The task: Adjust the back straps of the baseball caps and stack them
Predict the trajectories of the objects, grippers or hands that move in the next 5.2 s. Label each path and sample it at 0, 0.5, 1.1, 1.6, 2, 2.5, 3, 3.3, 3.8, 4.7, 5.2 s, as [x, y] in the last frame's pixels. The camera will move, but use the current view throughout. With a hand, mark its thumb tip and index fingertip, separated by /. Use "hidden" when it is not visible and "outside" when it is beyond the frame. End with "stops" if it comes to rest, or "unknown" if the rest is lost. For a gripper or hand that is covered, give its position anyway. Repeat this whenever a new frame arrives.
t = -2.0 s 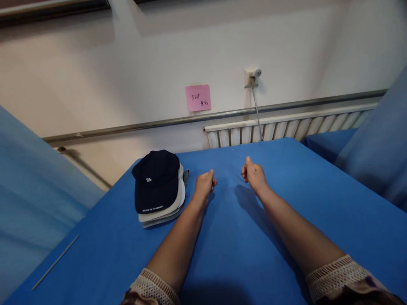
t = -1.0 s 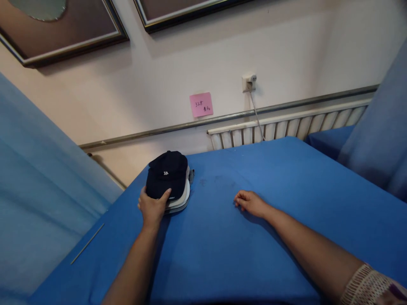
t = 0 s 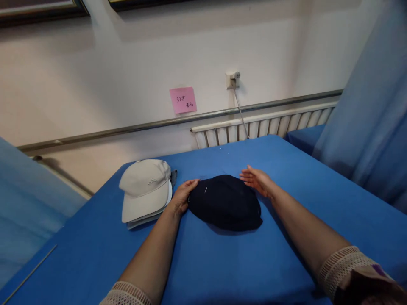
navy baseball cap: [225, 202] [232, 213] [224, 175] [222, 174] [222, 174] [218, 174] [210, 177] [213, 174] [215, 178] [213, 179] [213, 180]
left hand: [200, 183]/[199, 181] [200, 181]/[204, 181] [202, 185]/[199, 175] [205, 187]/[203, 182] [208, 196]/[213, 193] [216, 216]/[225, 215] [218, 199]/[221, 199] [204, 194]/[207, 191] [216, 197]/[218, 194] [218, 198]/[220, 199] [219, 200]/[220, 197]
right hand: [248, 167]/[243, 174] [231, 184]/[229, 184] [238, 169]/[236, 166] [243, 173]/[242, 170] [233, 191]/[236, 190] [231, 193]/[232, 195] [224, 193]/[227, 192] [227, 186]/[231, 186] [224, 191]/[228, 192] [223, 196]/[223, 196] [223, 198]/[223, 198]

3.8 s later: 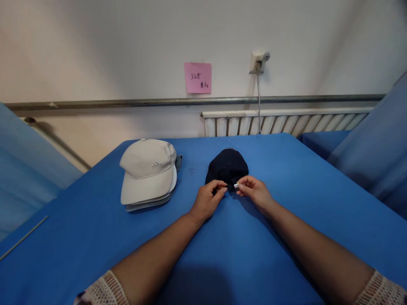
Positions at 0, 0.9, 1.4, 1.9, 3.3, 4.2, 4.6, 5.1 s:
left hand: [226, 189]/[227, 186] [228, 190]/[229, 192] [228, 193]/[229, 190] [228, 193]/[229, 187] [229, 194]/[229, 190] [231, 192]/[231, 187] [237, 195]/[235, 191] [236, 194]/[237, 187]
right hand: [237, 184]/[239, 186] [235, 190]/[234, 190] [233, 192]/[233, 192] [234, 189]/[235, 189] [242, 182]/[245, 183] [237, 187]/[238, 187] [237, 184]/[240, 189] [240, 183]/[241, 189]

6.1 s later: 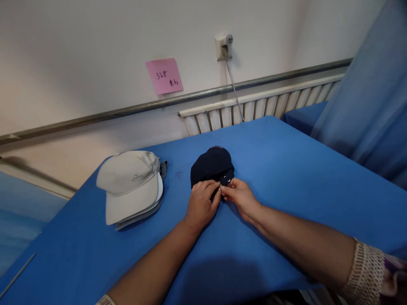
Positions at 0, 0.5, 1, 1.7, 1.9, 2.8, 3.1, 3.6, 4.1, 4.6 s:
left hand: [220, 192]/[221, 185] [220, 195]/[220, 183] [212, 187]/[213, 181] [219, 195]/[221, 187] [217, 190]/[220, 181] [223, 184]/[224, 172] [222, 183]/[221, 171] [221, 184]/[221, 173] [220, 176]/[219, 170] [223, 177]/[221, 172]
right hand: [220, 186]/[224, 188] [221, 186]/[226, 186] [222, 182]/[225, 182] [225, 177]/[233, 181] [225, 177]/[232, 182] [226, 170]/[232, 173] [222, 177]/[228, 176] [227, 175]/[231, 175] stops

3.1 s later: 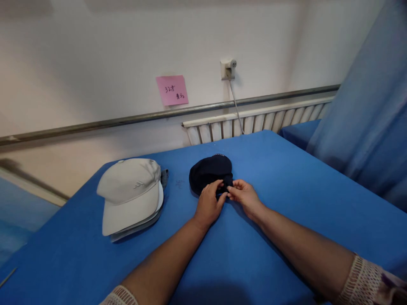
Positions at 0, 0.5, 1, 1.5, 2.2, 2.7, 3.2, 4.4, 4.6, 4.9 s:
left hand: [225, 194]/[224, 181] [224, 194]/[224, 183] [223, 186]/[222, 180] [226, 188]/[224, 182] [226, 189]/[225, 192] [226, 192]/[222, 200] [226, 190]/[225, 193] [229, 197]/[230, 188] stops

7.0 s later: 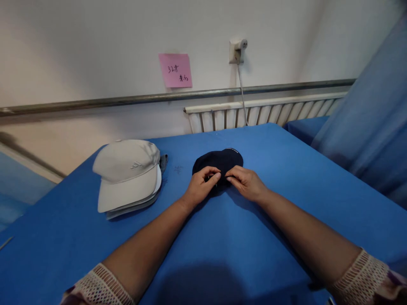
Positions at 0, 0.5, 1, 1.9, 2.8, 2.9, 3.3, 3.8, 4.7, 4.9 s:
navy baseball cap: [218, 166] [218, 164] [218, 165] [220, 166] [216, 166] [216, 166] [215, 164] [216, 166] [218, 175] [217, 175]
left hand: [220, 175]/[220, 173] [225, 184]/[223, 178] [224, 181]/[222, 176] [229, 184]/[227, 175] [221, 178]/[220, 171] [220, 177]/[220, 171] [217, 178]/[221, 171] [217, 190]/[222, 188] [217, 202]/[218, 203] [222, 207]/[223, 201]
right hand: [228, 179]/[224, 179] [230, 175]/[227, 178] [232, 173]/[229, 176] [231, 172]/[233, 174] [235, 174]/[232, 168] [233, 175]/[229, 169] [229, 181]/[228, 179] [233, 183]/[230, 182] [235, 188]/[235, 192] [232, 195]/[230, 199]

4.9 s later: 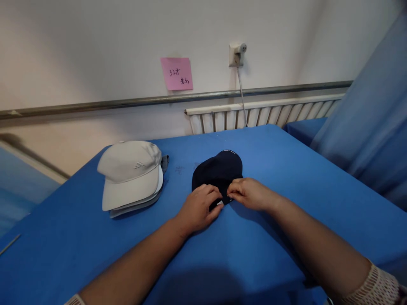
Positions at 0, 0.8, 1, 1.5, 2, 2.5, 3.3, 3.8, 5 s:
navy baseball cap: [218, 175] [218, 177] [217, 178] [221, 182] [226, 186] [232, 188] [231, 196] [229, 196] [234, 204]
left hand: [222, 205]/[223, 200] [205, 190]/[210, 184] [195, 184]/[193, 179] [205, 190]/[199, 191] [215, 194]/[209, 197] [215, 194]/[213, 188] [212, 203]/[216, 197] [204, 203]/[210, 196] [229, 203]/[227, 189]
right hand: [232, 194]/[230, 198] [229, 202]/[224, 196] [230, 202]/[230, 200] [227, 203]/[236, 206] [232, 180]/[231, 177] [242, 172]/[237, 168] [236, 177]/[239, 179] [238, 175]/[239, 178] [229, 191]/[229, 192]

